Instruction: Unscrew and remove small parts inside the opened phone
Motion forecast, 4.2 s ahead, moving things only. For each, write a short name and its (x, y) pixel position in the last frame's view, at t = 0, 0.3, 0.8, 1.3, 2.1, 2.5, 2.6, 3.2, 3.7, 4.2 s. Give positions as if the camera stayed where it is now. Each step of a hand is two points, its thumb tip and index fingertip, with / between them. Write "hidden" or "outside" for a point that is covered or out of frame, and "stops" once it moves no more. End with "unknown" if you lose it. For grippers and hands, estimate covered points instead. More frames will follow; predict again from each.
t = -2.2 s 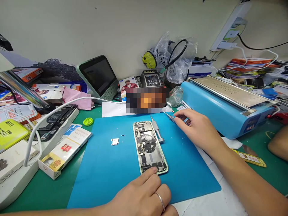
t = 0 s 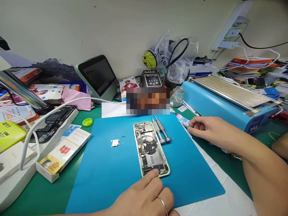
dark gray precision screwdriver with round cap: (161, 128) (161, 128) (161, 128) (161, 128) (161, 128) (160, 127) (161, 127) (161, 125) stops
dark gray precision screwdriver: (191, 127) (188, 129) (167, 130) (167, 127) (165, 127) (164, 125) (165, 125) (165, 124) (164, 120) (164, 123)
light silver precision screwdriver: (157, 129) (157, 129) (157, 129) (157, 129) (157, 129) (156, 130) (156, 129) (156, 128) (155, 123) (155, 124)
left hand: (184, 208)/(166, 211) (183, 208)/(165, 214) outside outside outside outside outside (182, 213)/outside (182, 215)/outside outside
right hand: (185, 126)/(190, 130) (179, 117)/(179, 121) (161, 121)/(161, 123) (162, 118)/(158, 119) (169, 134)/(164, 132) (164, 143)/(161, 140) (164, 142)/(162, 141) (162, 141)/(165, 142) (159, 135)/(162, 136) (169, 134)/(168, 131)

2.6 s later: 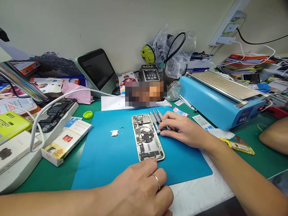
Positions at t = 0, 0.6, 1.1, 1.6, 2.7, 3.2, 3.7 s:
dark gray precision screwdriver with round cap: (158, 118) (158, 117) (157, 114) (157, 115) hidden (167, 113) (166, 113)
left hand: (178, 208)/(160, 197) (174, 188)/(157, 193) (174, 191)/(157, 193) (178, 209)/(159, 194) (179, 192)/(160, 191) (174, 189)/(159, 192) (177, 190)/(161, 190)
right hand: (160, 132)/(159, 131) (159, 131)/(161, 132) (156, 126)/(158, 127) (165, 125)/(164, 123) (185, 99)/(184, 103) (159, 113)/(157, 113) (158, 112)/(155, 113)

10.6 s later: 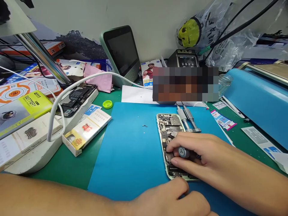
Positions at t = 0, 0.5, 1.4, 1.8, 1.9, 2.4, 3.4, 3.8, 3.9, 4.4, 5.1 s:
dark gray precision screwdriver with round cap: (184, 153) (184, 158) (188, 158) (192, 136) (204, 134) (216, 121) (202, 122) (200, 129) (198, 130) (206, 116) (188, 123)
right hand: (167, 154)/(172, 162) (174, 159)/(171, 164) (179, 154)/(172, 160) (191, 135)/(169, 125) (194, 131)/(172, 115) (196, 120)/(185, 111) (185, 120)/(180, 124) (181, 124)/(175, 124) (180, 125)/(174, 125) (198, 106)/(184, 99) (170, 116)/(166, 115)

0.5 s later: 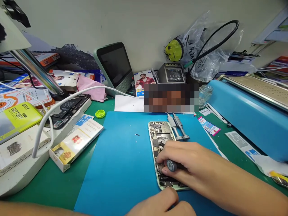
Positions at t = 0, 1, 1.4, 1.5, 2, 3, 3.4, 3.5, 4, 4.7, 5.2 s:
dark gray precision screwdriver with round cap: (173, 165) (176, 165) (177, 144) (187, 141) (196, 128) (185, 129) (185, 136) (183, 137) (190, 123) (174, 130) (145, 134)
right hand: (164, 167)/(161, 172) (168, 161)/(162, 169) (175, 143)/(157, 133) (178, 138)/(160, 124) (179, 128)/(171, 119) (171, 128)/(168, 132) (168, 132)/(163, 132) (168, 133)/(162, 133) (183, 114)/(171, 108) (158, 125)/(155, 123) (145, 133)/(141, 135)

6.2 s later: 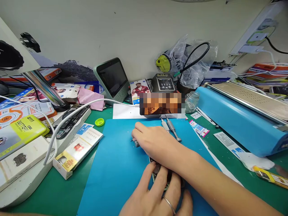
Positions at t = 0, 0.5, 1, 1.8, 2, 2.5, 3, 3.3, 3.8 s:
dark gray precision screwdriver with round cap: (137, 143) (137, 143) (142, 141) (144, 140) (144, 141) (145, 141) (146, 140) (149, 138) (205, 173)
tiny dark metal bracket: hidden hidden (134, 137) (135, 138) (135, 138) (136, 138) (136, 137) (138, 134) (185, 155)
left hand: (186, 198)/(187, 184) (185, 198)/(184, 183) (187, 202)/(183, 185) (185, 203)/(183, 185) (186, 204)/(183, 186) (184, 202)/(182, 185) (184, 202)/(181, 185) (182, 201)/(183, 187) (175, 189)/(181, 193)
right hand: (141, 136)/(139, 140) (141, 137)/(139, 140) (145, 136)/(140, 138) (147, 135)/(142, 139) (148, 135)/(143, 139) (149, 136)/(143, 139) (147, 135)/(144, 139) (151, 133)/(146, 137) (202, 154)/(190, 160)

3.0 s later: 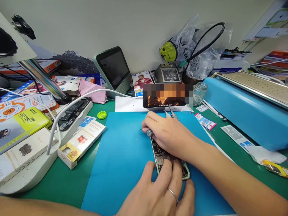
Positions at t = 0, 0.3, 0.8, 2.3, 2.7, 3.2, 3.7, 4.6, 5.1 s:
dark gray precision screwdriver with round cap: (150, 133) (153, 131) (214, 166) (219, 200) (223, 202) (219, 200) (229, 202) (223, 198) (221, 196)
tiny dark metal bracket: (140, 130) (143, 127) (190, 146) (185, 165) (185, 164) hidden hidden (183, 164) (185, 164)
left hand: (190, 194)/(187, 177) (189, 193)/(189, 179) (183, 181)/(190, 186) (180, 160)/(177, 176) (183, 166)/(182, 179) (185, 165)/(185, 176) (180, 159)/(184, 173) (177, 155)/(172, 175) (180, 164)/(181, 176)
right hand: (152, 127)/(148, 131) (155, 126)/(150, 129) (212, 146)/(198, 153) (203, 172)/(188, 162) (203, 170)/(187, 161) (196, 171)/(183, 158) (200, 166)/(188, 162) (197, 166)/(187, 161) (195, 163)/(187, 166)

